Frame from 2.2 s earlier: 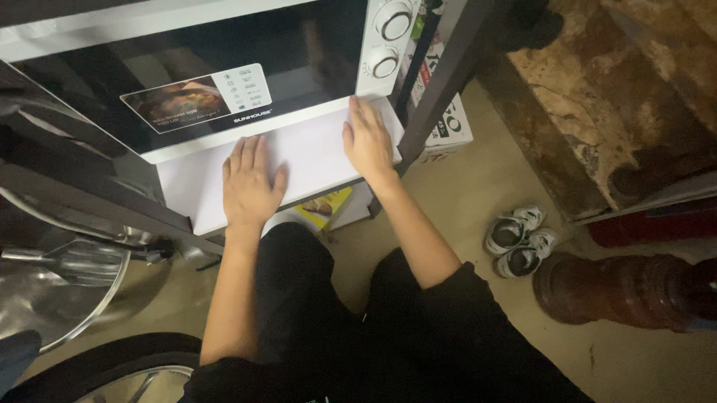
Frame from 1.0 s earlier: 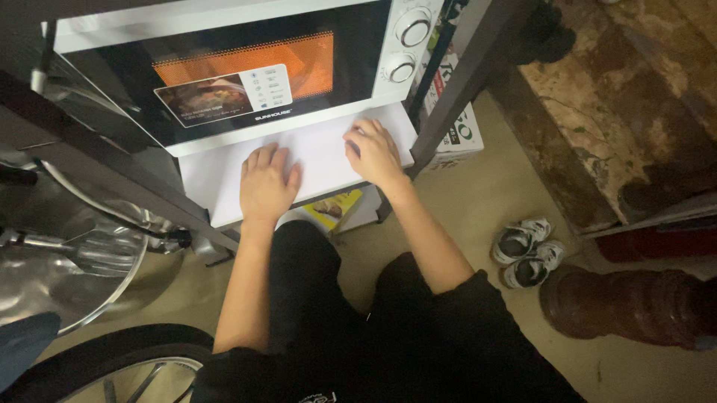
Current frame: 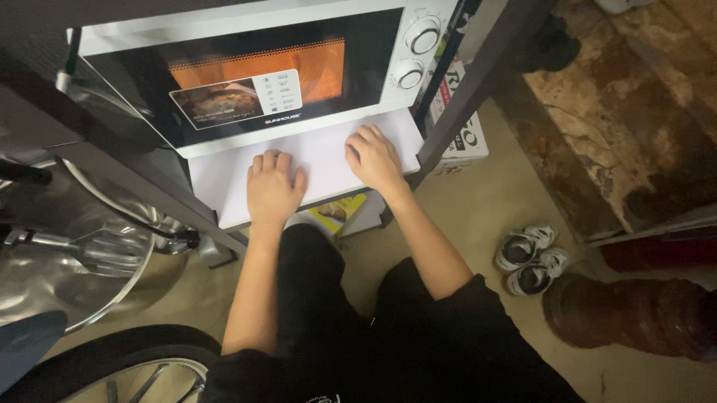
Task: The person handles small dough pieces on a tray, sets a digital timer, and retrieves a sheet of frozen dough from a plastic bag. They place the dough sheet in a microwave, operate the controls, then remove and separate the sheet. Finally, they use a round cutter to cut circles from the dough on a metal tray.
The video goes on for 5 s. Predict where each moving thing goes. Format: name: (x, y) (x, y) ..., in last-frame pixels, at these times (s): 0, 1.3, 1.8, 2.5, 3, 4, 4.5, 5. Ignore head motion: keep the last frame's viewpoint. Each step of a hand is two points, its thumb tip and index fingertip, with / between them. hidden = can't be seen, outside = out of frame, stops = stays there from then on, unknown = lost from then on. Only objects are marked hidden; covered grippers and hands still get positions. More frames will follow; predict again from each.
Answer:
right hand: (347, 149)/(350, 147) (348, 149)/(350, 147) (346, 149)/(346, 137) (349, 149)/(350, 147) (347, 142)/(348, 139) (350, 146)/(352, 144) (348, 146)/(352, 125) (350, 146)/(351, 143)

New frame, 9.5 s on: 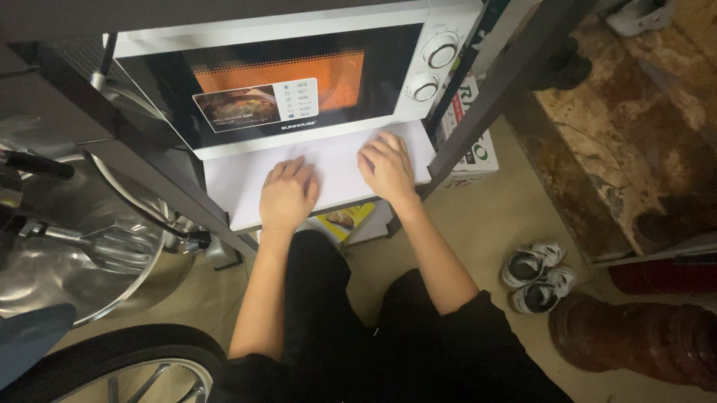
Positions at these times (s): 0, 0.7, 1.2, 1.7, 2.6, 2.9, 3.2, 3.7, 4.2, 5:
black and white microwave door: (276, 86) (276, 86) (276, 86) (276, 86) (279, 95) (281, 126) (250, 167) (266, 193) (238, 170) hidden
stack of pale yellow dough sheets: hidden hidden hidden hidden hidden hidden (280, 71) (266, 66) (405, 153) hidden
left hand: (314, 180)/(311, 169) (317, 180)/(313, 166) (317, 181)/(314, 166) (315, 182)/(312, 168) (314, 183)/(312, 168) (350, 224)/(319, 193) (374, 274)/(335, 263) (363, 288)/(328, 283) (358, 285)/(320, 278) unknown
right hand: (360, 157)/(363, 155) (362, 160)/(363, 157) (364, 157)/(366, 155) (393, 136)/(408, 113) (394, 123)/(399, 99) (413, 165)/(405, 165) (325, 100)/(329, 95) (270, 44)/(272, 37) (438, 187)/(433, 177) unknown

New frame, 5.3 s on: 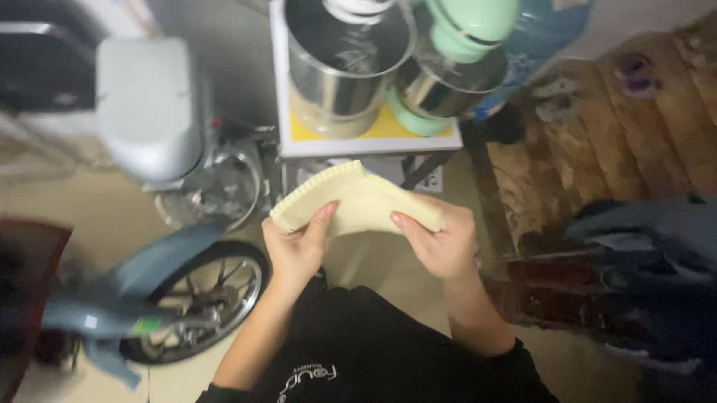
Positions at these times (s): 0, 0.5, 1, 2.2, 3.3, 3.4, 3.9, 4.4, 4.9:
stack of pale yellow dough sheets: (361, 204) (231, 356) outside hidden hidden hidden hidden hidden hidden
left hand: (329, 206)/(327, 195) (197, 399)/(196, 339) outside unknown
right hand: (395, 219)/(397, 204) (253, 312)/(229, 304) outside unknown

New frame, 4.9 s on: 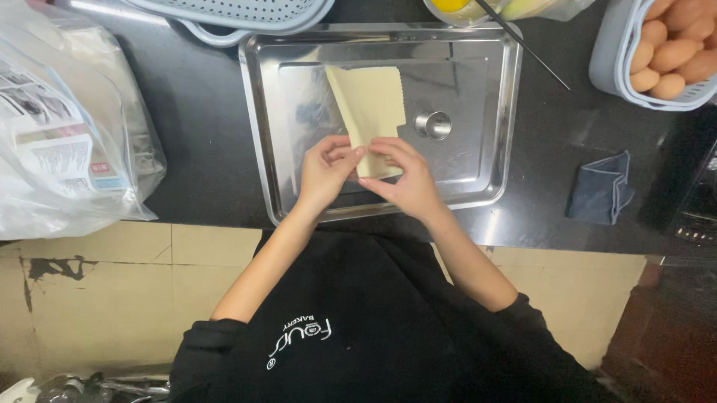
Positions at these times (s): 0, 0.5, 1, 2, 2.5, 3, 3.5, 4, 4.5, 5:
stack of pale yellow dough sheets: (373, 112) (388, 108) (385, 113) (462, 95) (286, 124) (122, 124) outside (72, 116) (92, 115) (92, 115)
single pale yellow dough sheet: (350, 112) (374, 114) (360, 122) (309, 189) (335, 149) (362, 106) stops
round metal cutter: (434, 125) (434, 125) (434, 125) (434, 125) (434, 125) (434, 125) (434, 125) (430, 115) (375, 150) (349, 155)
large clear plastic bag: (69, 129) (69, 129) (69, 129) (69, 129) (69, 129) outside outside (41, 110) (97, 117) (97, 117)
left hand: (358, 152)/(357, 143) (374, 166)/(376, 162) (370, 155)/(368, 157) (289, 182)/(295, 180) (90, 148)/(28, 143) outside/(28, 146) (28, 121)/(51, 139) (137, 86)/(80, 56) (336, 166)/(329, 150) (336, 171)/(330, 153)
right hand: (372, 174)/(379, 145) (387, 172)/(387, 156) (394, 152)/(393, 145) (498, 97)/(494, 93) (364, 74)/(350, 69) (165, 44)/(159, 54) (49, 60)/(20, 31) (422, 102)/(428, 82) (375, 162)/(382, 129) (349, 172)/(346, 140)

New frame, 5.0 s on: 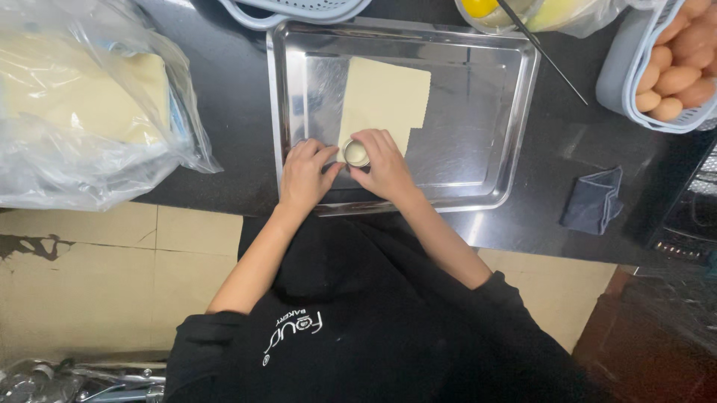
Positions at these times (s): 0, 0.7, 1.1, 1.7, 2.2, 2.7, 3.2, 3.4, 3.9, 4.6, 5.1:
single pale yellow dough sheet: (383, 107) (382, 129) (385, 131) (388, 120) (394, 142) (399, 148) (386, 100) stops
round metal cutter: (357, 152) (422, 142) (420, 150) (448, 145) (431, 126) (447, 131) (371, 144) (363, 143) stops
left hand: (341, 167)/(336, 149) (368, 156)/(364, 151) (358, 144)/(354, 140) (356, 160)/(353, 130) (367, 169)/(362, 173) (363, 130)/(358, 124) (346, 150)/(337, 151) (346, 150)/(337, 151) (348, 150)/(338, 151) (354, 149)/(346, 141) (339, 138)/(345, 135)
right hand: (353, 169)/(354, 137) (428, 142)/(424, 135) (419, 148)/(416, 137) (447, 146)/(451, 132) (428, 130)/(438, 115) (441, 131)/(449, 116) (367, 159)/(371, 127) (362, 160)/(361, 128) (361, 160)/(360, 128) (360, 158)/(361, 123) (368, 111)/(374, 80)

